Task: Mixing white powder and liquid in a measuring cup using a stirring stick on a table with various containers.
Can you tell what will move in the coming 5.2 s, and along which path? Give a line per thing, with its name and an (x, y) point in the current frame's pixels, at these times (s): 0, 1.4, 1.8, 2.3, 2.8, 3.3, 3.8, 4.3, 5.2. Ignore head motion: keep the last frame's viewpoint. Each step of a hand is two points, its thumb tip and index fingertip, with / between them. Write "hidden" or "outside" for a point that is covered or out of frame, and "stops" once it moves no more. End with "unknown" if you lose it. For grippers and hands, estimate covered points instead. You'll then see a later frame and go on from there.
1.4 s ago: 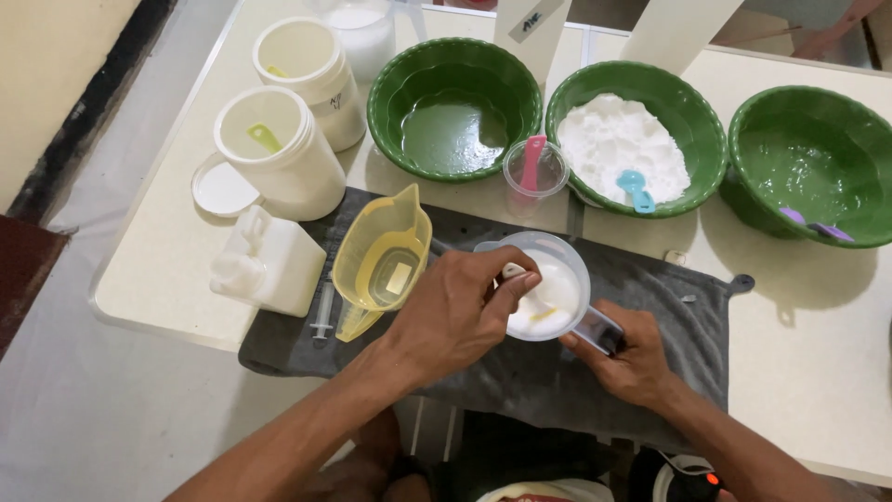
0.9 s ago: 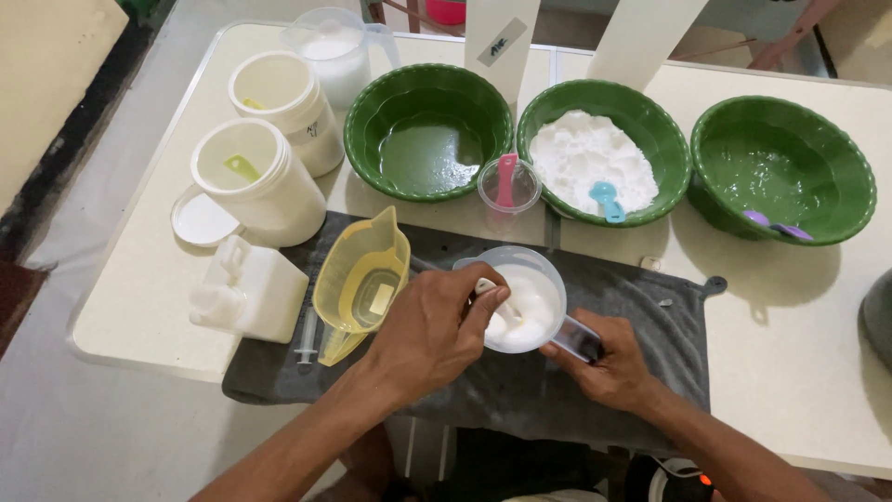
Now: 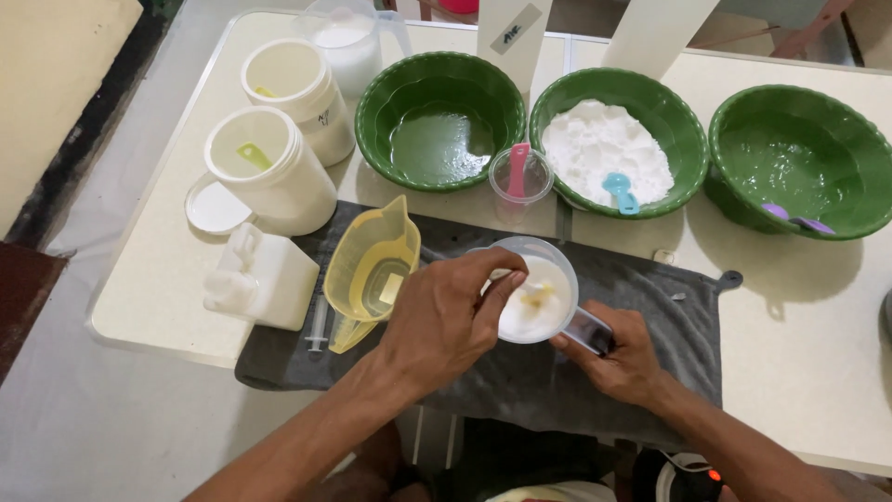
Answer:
white stirring stick with yellow tip: (517, 289) (522, 298) (539, 284) (542, 290) (535, 301) (520, 300) (510, 296) (515, 275) (513, 280)
left hand: (516, 277)/(524, 273) (519, 289)/(530, 291) (520, 280)/(531, 278) (530, 286)/(535, 282) (530, 289)/(533, 287) (524, 285)/(524, 288) (511, 279)/(517, 278) (512, 268)/(520, 264) (511, 275)/(511, 277)

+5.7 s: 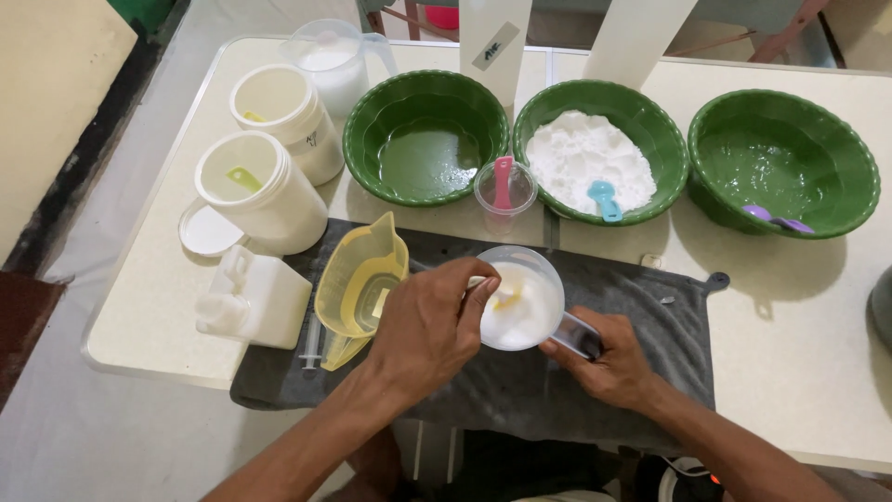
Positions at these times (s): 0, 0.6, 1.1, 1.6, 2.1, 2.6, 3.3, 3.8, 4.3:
white stirring stick with yellow tip: (493, 291) (500, 307) (499, 288) (506, 292) (519, 295) (521, 306) (500, 291) (516, 291) (498, 292)
left hand: (492, 283)/(492, 285) (500, 292)/(502, 293) (496, 283)/(502, 279) (502, 285)/(510, 281) (506, 284)/(520, 280) (511, 292)/(526, 292) (500, 283)/(507, 284) (505, 279)/(518, 275) (499, 280)/(502, 278)

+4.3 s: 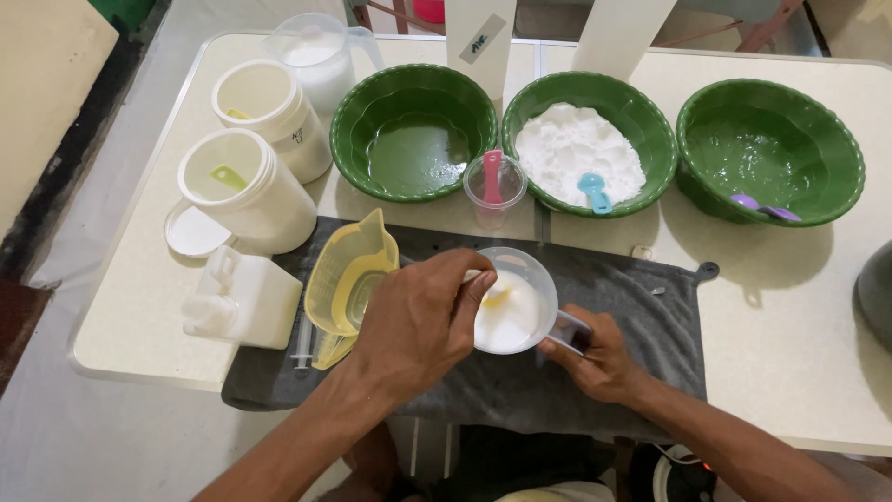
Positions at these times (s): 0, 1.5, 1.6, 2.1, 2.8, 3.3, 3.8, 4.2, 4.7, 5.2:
white stirring stick with yellow tip: (488, 287) (481, 290) (491, 308) (483, 301) (500, 306) (491, 311) (479, 302) (503, 302) (498, 310) (483, 313)
left hand: (488, 275)/(491, 274) (482, 285)/(485, 280) (489, 291)/(495, 292) (488, 288)/(480, 291) (498, 287)/(496, 297) (497, 300)/(492, 299) (489, 292)/(483, 296) (502, 288)/(503, 296) (494, 293)/(504, 298) (484, 292)/(487, 295)

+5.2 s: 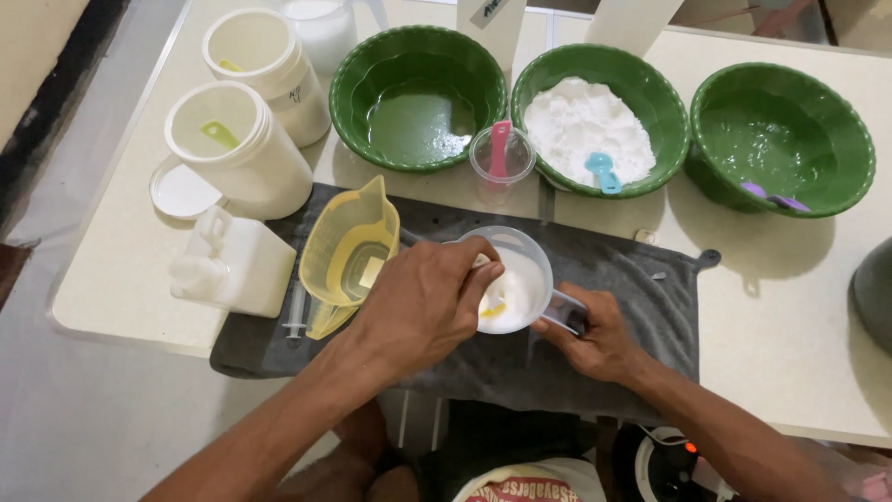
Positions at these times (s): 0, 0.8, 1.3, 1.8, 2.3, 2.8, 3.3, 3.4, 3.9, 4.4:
white stirring stick with yellow tip: (489, 287) (483, 277) (486, 270) (495, 274) (498, 280) (493, 284) (476, 272) (492, 292) (481, 260) (490, 267)
left hand: (491, 265)/(494, 269) (485, 268)/(490, 272) (487, 266)/(492, 270) (495, 261)/(501, 261) (495, 261)/(505, 261) (498, 278)/(503, 281) (473, 266)/(477, 266) (494, 276)/(498, 286) (477, 258)/(474, 265) (488, 254)/(491, 258)

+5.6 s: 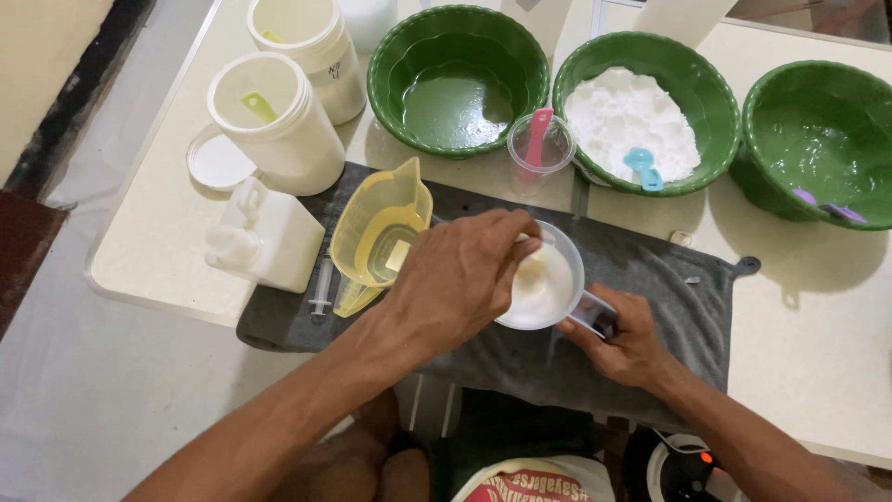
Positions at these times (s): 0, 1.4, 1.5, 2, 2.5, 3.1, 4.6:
white stirring stick with yellow tip: (528, 255) (546, 268) (547, 269) (530, 256) hidden hidden hidden
left hand: (524, 245)/(533, 241) (532, 272)/(533, 271) (551, 257)/(557, 254) (525, 259)/(525, 260) (524, 245)/(525, 245) (526, 239)/(531, 232) (527, 268)/(505, 274)

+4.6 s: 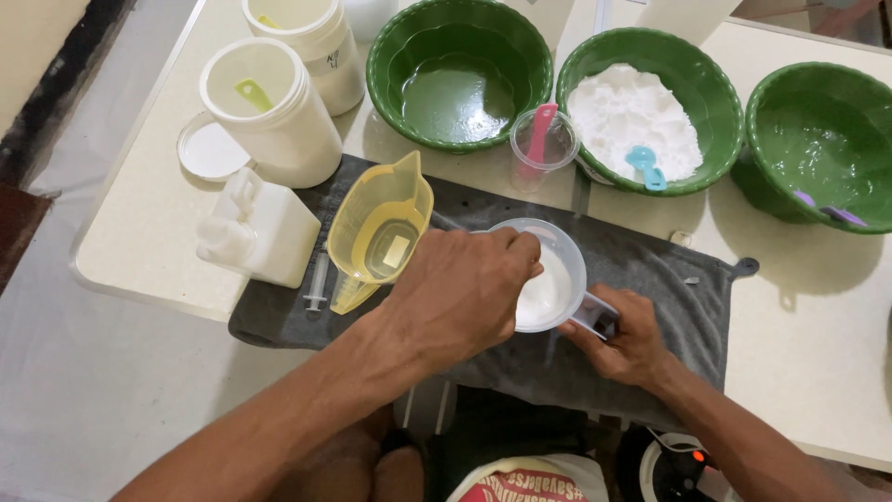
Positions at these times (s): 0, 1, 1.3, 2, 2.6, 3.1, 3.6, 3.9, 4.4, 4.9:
white stirring stick with yellow tip: hidden (545, 275) (552, 271) (537, 257) (524, 246) (552, 284) (548, 288) (545, 291) (543, 284) (531, 274)
left hand: (531, 267)/(508, 273) (556, 263)/(549, 278) (564, 263)/(556, 280) (534, 245)/(529, 246) (526, 245)/(528, 246) (555, 287)/(552, 289) (522, 271)/(522, 278) (539, 276)/(541, 272) (548, 279)/(544, 277) (535, 284)/(536, 275)

